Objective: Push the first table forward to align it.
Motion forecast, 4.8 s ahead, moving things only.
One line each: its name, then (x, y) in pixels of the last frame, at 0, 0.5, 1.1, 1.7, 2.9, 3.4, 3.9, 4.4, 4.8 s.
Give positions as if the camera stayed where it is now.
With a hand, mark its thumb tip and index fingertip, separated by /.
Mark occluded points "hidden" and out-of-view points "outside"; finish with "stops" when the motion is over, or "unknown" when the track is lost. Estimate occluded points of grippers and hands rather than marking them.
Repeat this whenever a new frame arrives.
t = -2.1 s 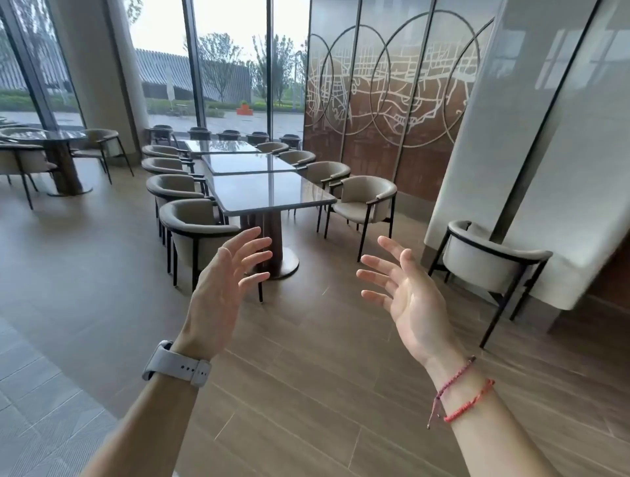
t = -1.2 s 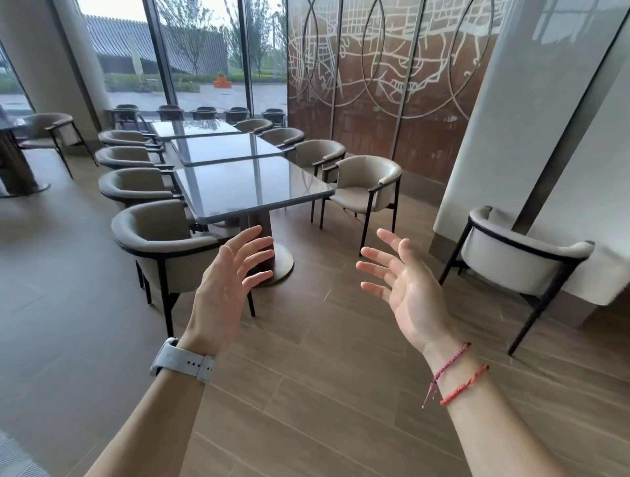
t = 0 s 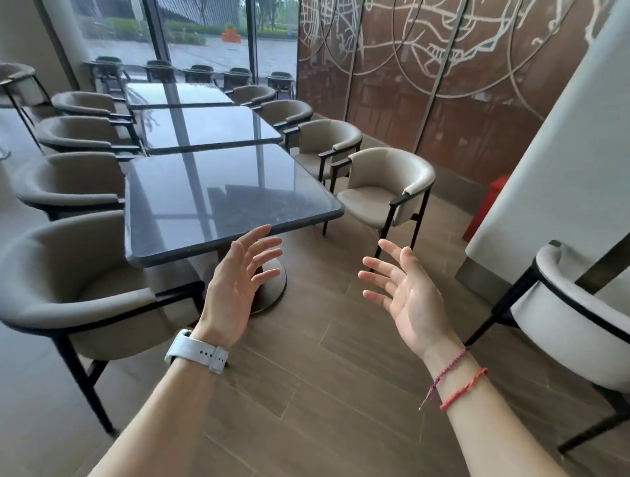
dark speckled stone-top square table: (224, 195) (224, 195) (224, 195) (224, 195) (224, 195) (240, 195) (239, 196) (236, 198) (232, 193)
left hand: (249, 239)/(271, 230) (291, 185)/(296, 191) (314, 156)/(308, 166) (284, 158)/(283, 169) (287, 210)/(278, 214) (290, 216)/(278, 210) stops
right hand: (402, 250)/(377, 242) (385, 186)/(368, 188) (373, 164)/(360, 169) (342, 165)/(331, 172) (301, 211)/(299, 208) (297, 214)/(298, 207) (298, 212)/(299, 206) stops

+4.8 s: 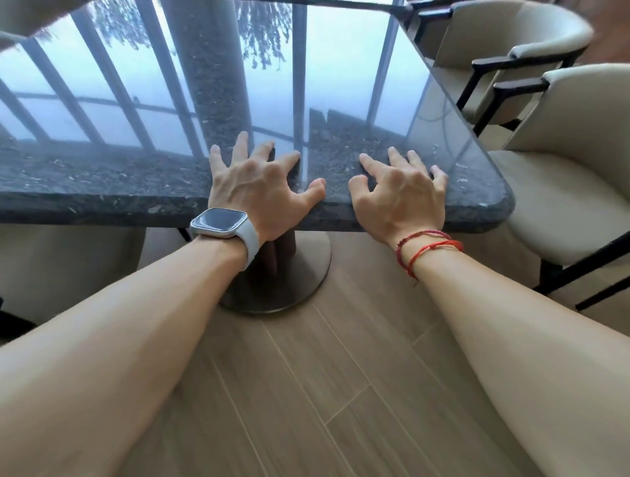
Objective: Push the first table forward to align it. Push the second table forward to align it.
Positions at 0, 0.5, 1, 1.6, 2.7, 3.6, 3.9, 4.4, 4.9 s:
dark speckled stone-top square table: (226, 84) (225, 81) (230, 84) (230, 87) (257, 83) (248, 73) (223, 51) outside outside
left hand: (321, 180)/(294, 162) (322, 178)/(291, 165) (322, 177)/(291, 166) (323, 175)/(292, 163) (350, 153)/(315, 149) (350, 154)/(315, 152) (346, 159)/(317, 138) (258, 103)/(275, 94) unknown
right hand: (360, 175)/(361, 154) (356, 175)/(360, 155) (357, 176)/(360, 161) (358, 175)/(361, 161) (380, 146)/(376, 135) (385, 145)/(383, 133) (374, 150)/(382, 139) (337, 94)/(348, 72) outside

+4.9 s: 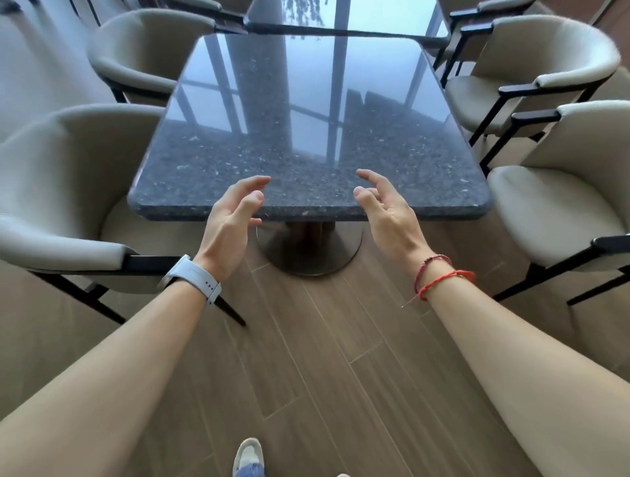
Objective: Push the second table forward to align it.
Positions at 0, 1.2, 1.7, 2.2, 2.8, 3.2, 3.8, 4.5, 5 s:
dark speckled stone-top square table: (310, 113) (276, 123) (277, 130) (272, 133) (263, 136) (262, 137) (257, 138) (249, 134) (245, 132)
left hand: (257, 193)/(272, 178) (206, 193)/(198, 176) (207, 193)/(196, 175) (207, 192)/(196, 175) (206, 192)/(196, 177) (204, 190)/(195, 175) (200, 187)/(191, 174) (184, 174)/(178, 160) (178, 169)/(174, 155)
right hand: (358, 189)/(355, 170) (239, 194)/(255, 178) (239, 194)/(256, 177) (241, 192)/(256, 178) (240, 191)/(254, 177) (239, 190)/(252, 177) (236, 189)/(247, 175) (217, 180)/(232, 169) (210, 177)/(226, 167)

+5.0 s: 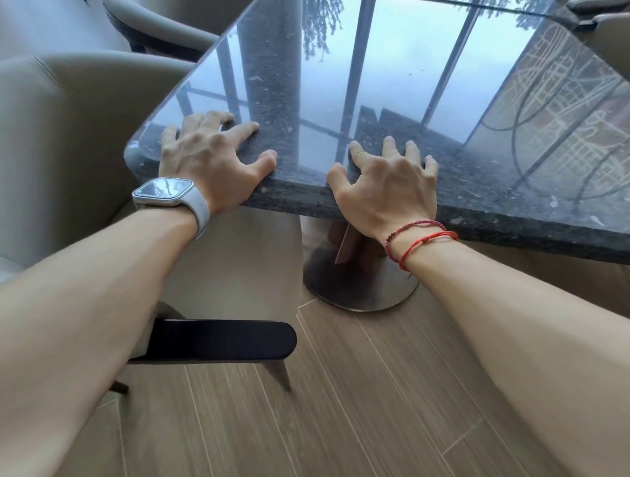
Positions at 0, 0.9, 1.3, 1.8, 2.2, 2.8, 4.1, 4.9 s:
dark speckled stone-top square table: (392, 90) (391, 76) (405, 61) (408, 47) (407, 45) (525, 6) (509, 87) (478, 105)
left hand: (272, 148)/(255, 124) (259, 140)/(245, 119) (258, 140)/(243, 118) (258, 144)/(242, 119) (263, 140)/(245, 120) (519, 156)/(462, 130) (471, 176)/(436, 151) (479, 188)/(435, 164)
right hand: (337, 166)/(351, 153) (321, 160)/(342, 143) (322, 160)/(343, 139) (322, 161)/(344, 141) (325, 158)/(346, 137) (590, 162)/(582, 135) (536, 196)/(536, 175) (546, 195)/(538, 177)

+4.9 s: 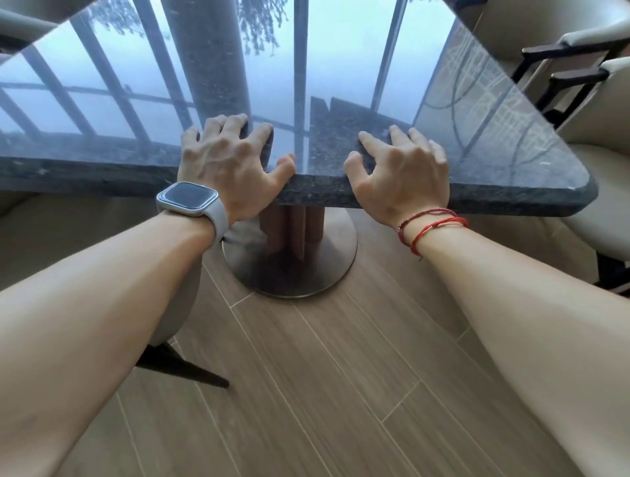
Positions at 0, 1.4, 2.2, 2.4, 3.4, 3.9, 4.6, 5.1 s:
dark speckled stone-top square table: (281, 72) (297, 72) (310, 57) (312, 55) (209, 17) (192, 44) (211, 68) (213, 70)
left hand: (289, 154)/(263, 137) (307, 148)/(278, 131) (306, 148)/(278, 129) (307, 149)/(279, 125) (146, 129)/(143, 113) (106, 142)/(95, 115) (110, 131)/(106, 115) (99, 126)/(99, 110)
right hand: (356, 153)/(363, 139) (371, 142)/(374, 129) (372, 146)/(377, 137) (371, 147)/(375, 132) (220, 131)/(251, 114) (172, 143)/(210, 118) (196, 142)/(216, 131) (184, 140)/(206, 132)

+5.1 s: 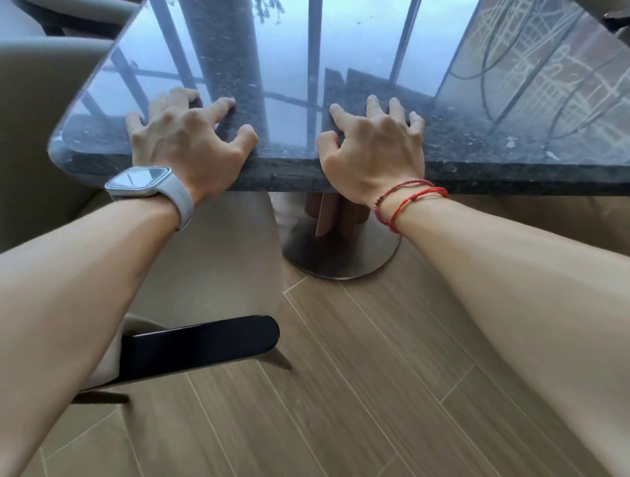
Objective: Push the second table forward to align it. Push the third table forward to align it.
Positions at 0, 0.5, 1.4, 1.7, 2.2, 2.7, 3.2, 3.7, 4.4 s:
dark speckled stone-top square table: (346, 54) (346, 41) (384, 52) (384, 57) (366, 56) (355, 9) stops
left hand: (247, 122)/(230, 102) (247, 120)/(231, 102) (401, 141)/(362, 112) (406, 137)/(365, 112) (404, 141)/(364, 115) (409, 115)/(383, 109) unknown
right hand: (332, 136)/(336, 124) (330, 135)/(334, 116) (515, 136)/(504, 119) (517, 135)/(507, 117) (515, 128)/(507, 129) (513, 123)/(518, 96) unknown

